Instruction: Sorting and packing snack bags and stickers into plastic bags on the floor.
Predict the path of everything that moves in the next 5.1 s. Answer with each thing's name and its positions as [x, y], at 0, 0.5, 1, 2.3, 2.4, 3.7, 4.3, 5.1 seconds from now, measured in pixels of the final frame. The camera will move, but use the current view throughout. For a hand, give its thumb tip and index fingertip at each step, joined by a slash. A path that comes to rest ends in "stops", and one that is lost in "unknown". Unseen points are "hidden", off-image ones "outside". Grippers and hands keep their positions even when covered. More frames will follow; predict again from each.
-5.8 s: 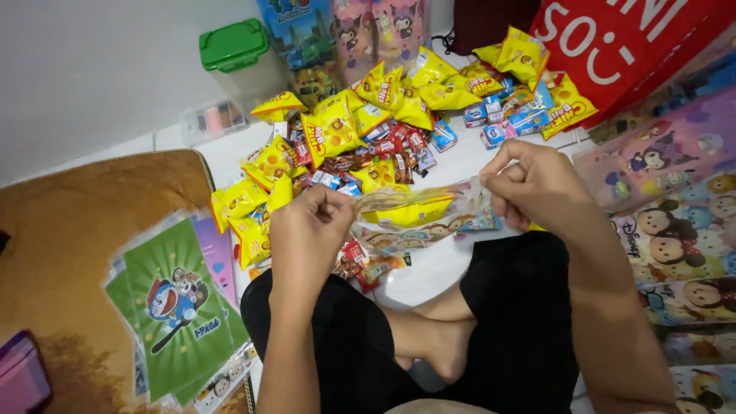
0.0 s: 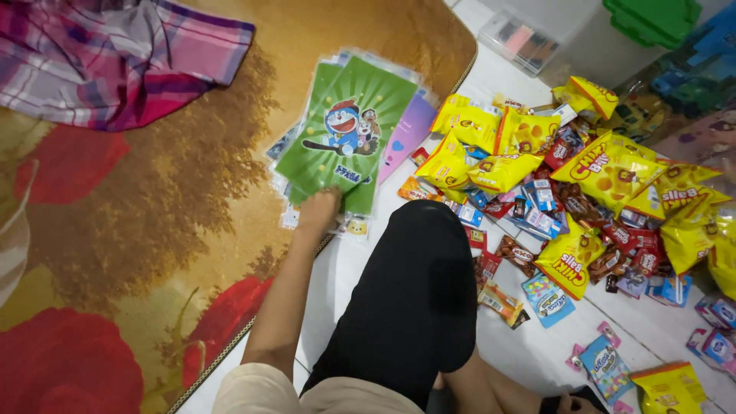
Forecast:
green Doraemon plastic bag: [347, 132] [495, 300] [512, 346] [565, 304] [565, 305] [576, 323] [591, 329] [594, 324]
small pink and blue milk carton: [537, 222] [537, 222] [537, 222] [537, 222] [537, 222] [537, 222] [565, 245] [566, 352]
left hand: [340, 202]/[343, 193] [511, 393]/[511, 385] outside [509, 313]/[515, 295] [509, 318]/[516, 298] [579, 279]/[570, 269] [563, 262]/[572, 240] [558, 351]/[579, 337]

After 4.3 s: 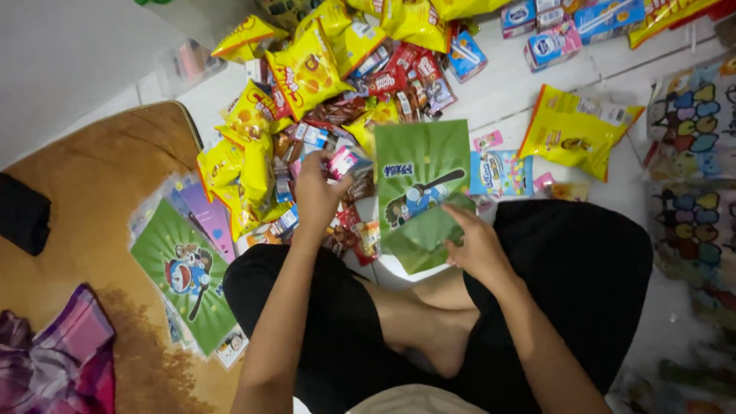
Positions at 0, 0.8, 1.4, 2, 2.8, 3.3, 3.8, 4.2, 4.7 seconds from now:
green Doraemon plastic bag: [423, 192] [426, 182] [418, 190] [425, 181] [419, 191] [414, 194] stops
small pink and blue milk carton: [344, 163] [427, 231] [424, 243] [429, 241] [425, 243] [423, 244] stops
small brown chocolate snack packet: [354, 191] [354, 191] [364, 188] [422, 226] [445, 243] [446, 245] [442, 251] [445, 247] hidden
small red snack packet: hidden [325, 261] [325, 261] [325, 261] [325, 261] [336, 273] [343, 280] [243, 343] [351, 346]
small orange and white snack packet: [370, 235] [370, 235] [370, 235] [370, 235] [370, 235] [373, 222] [361, 211] stops
left hand: [350, 180]/[333, 162] [420, 240]/[418, 212] [363, 205]/[354, 184] [419, 216]/[423, 217] [345, 217]/[348, 201] [373, 230]/[371, 214] [365, 225]/[358, 221] [335, 246]/[327, 233] [416, 246]/[413, 244]
right hand: [444, 247]/[438, 209] [444, 245]/[446, 200] [440, 250]/[442, 203] [446, 248]/[449, 204] [447, 260]/[443, 210] [448, 265]/[441, 215] [443, 267]/[437, 216] [444, 262]/[438, 215] [446, 273]/[434, 214]

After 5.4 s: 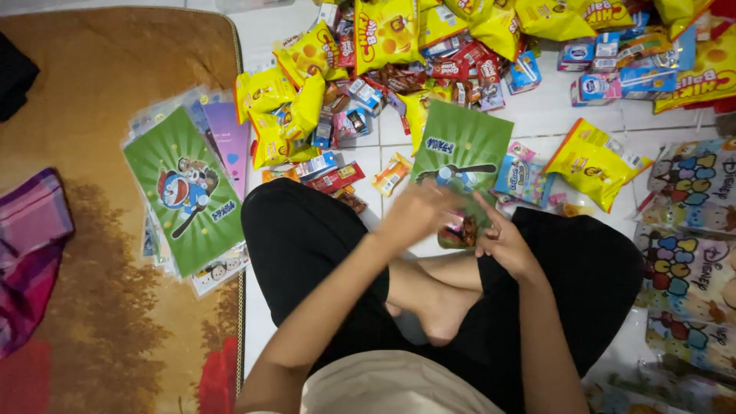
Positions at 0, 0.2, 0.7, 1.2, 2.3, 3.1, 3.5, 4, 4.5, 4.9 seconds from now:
green Doraemon plastic bag: [460, 168] [456, 171] [445, 173] [443, 174] [441, 171] [444, 170] [457, 165] [466, 165] [463, 166] [456, 175]
small red snack packet: [453, 237] [440, 241] [407, 234] [407, 230] [407, 221] [412, 215] [437, 219] [461, 219] [492, 218] [457, 218]
orange and yellow wafer packet: hidden hidden hidden hidden hidden [327, 91] [450, 198] [478, 221] [473, 219] [464, 213]
yellow Chiki Balls snack bag: [306, 107] [306, 107] [306, 107] [307, 112] [269, 119] stops
left hand: [463, 221]/[455, 209] [371, 161]/[369, 146] [337, 168]/[345, 165] [343, 156]/[332, 122] [338, 114]/[339, 105] [339, 97]/[318, 91] [451, 212]/[455, 186] [476, 235]/[476, 204] [469, 211]/[463, 180] [366, 145]/[359, 120]

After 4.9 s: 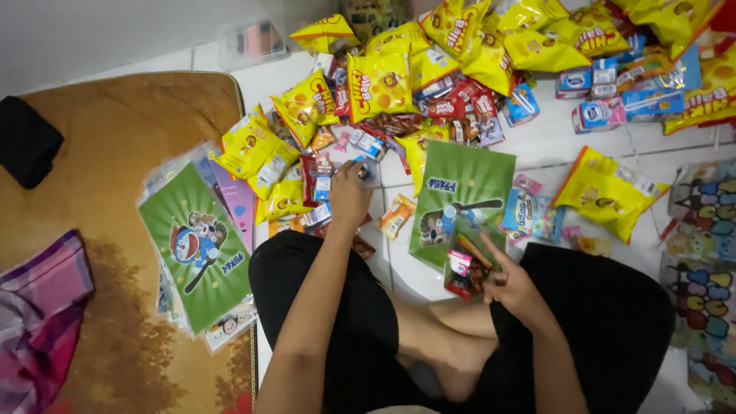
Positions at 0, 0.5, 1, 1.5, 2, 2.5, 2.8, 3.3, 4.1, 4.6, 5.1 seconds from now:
green Doraemon plastic bag: [462, 212] [461, 204] [462, 204] [463, 199] [466, 211] [464, 213] [467, 212] [470, 212] [470, 195] [470, 201] [468, 202]
small pink candy packets: [342, 140] [337, 130] [344, 139] [472, 241] [466, 248] [459, 243] [459, 244] [461, 240] hidden hidden hidden
yellow Chiki Balls snack bag: [420, 147] [420, 147] [420, 147] [420, 147] [420, 147] [420, 147] [420, 147] [434, 146] [497, 241] [465, 244] [472, 252]
left hand: [370, 187]/[361, 163] [335, 142]/[341, 139] [343, 148]/[341, 137] [464, 242]/[479, 240] [449, 242]/[448, 236] [381, 192]/[372, 164] [407, 175]/[411, 157] [438, 154]/[401, 154] [483, 245]/[483, 214] [455, 252]/[451, 221] [432, 269]/[435, 235]
right hand: [487, 285]/[487, 237] [484, 287]/[482, 231] [484, 284]/[483, 231] [484, 286]/[484, 236] [483, 284]/[479, 231] [485, 288]/[482, 241] [485, 287]/[485, 235] [486, 286]/[482, 236] [495, 278]/[485, 274] [493, 279]/[497, 248] [493, 276]/[489, 259]

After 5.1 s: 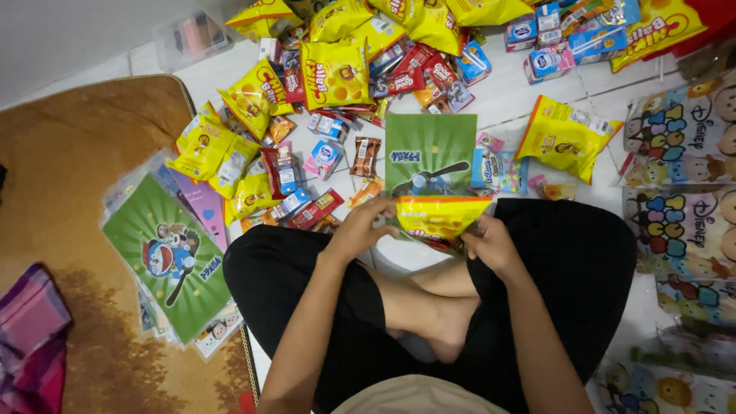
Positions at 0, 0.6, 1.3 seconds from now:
green Doraemon plastic bag: [429, 167] [421, 171] [452, 187]
yellow Chiki Balls snack bag: [440, 215] [455, 205] [566, 214]
left hand: [402, 238]/[400, 204] [383, 210]/[384, 207] [366, 153]/[367, 159]
right hand: [466, 236]/[460, 221] [487, 222]/[485, 188] [574, 184]/[594, 100]

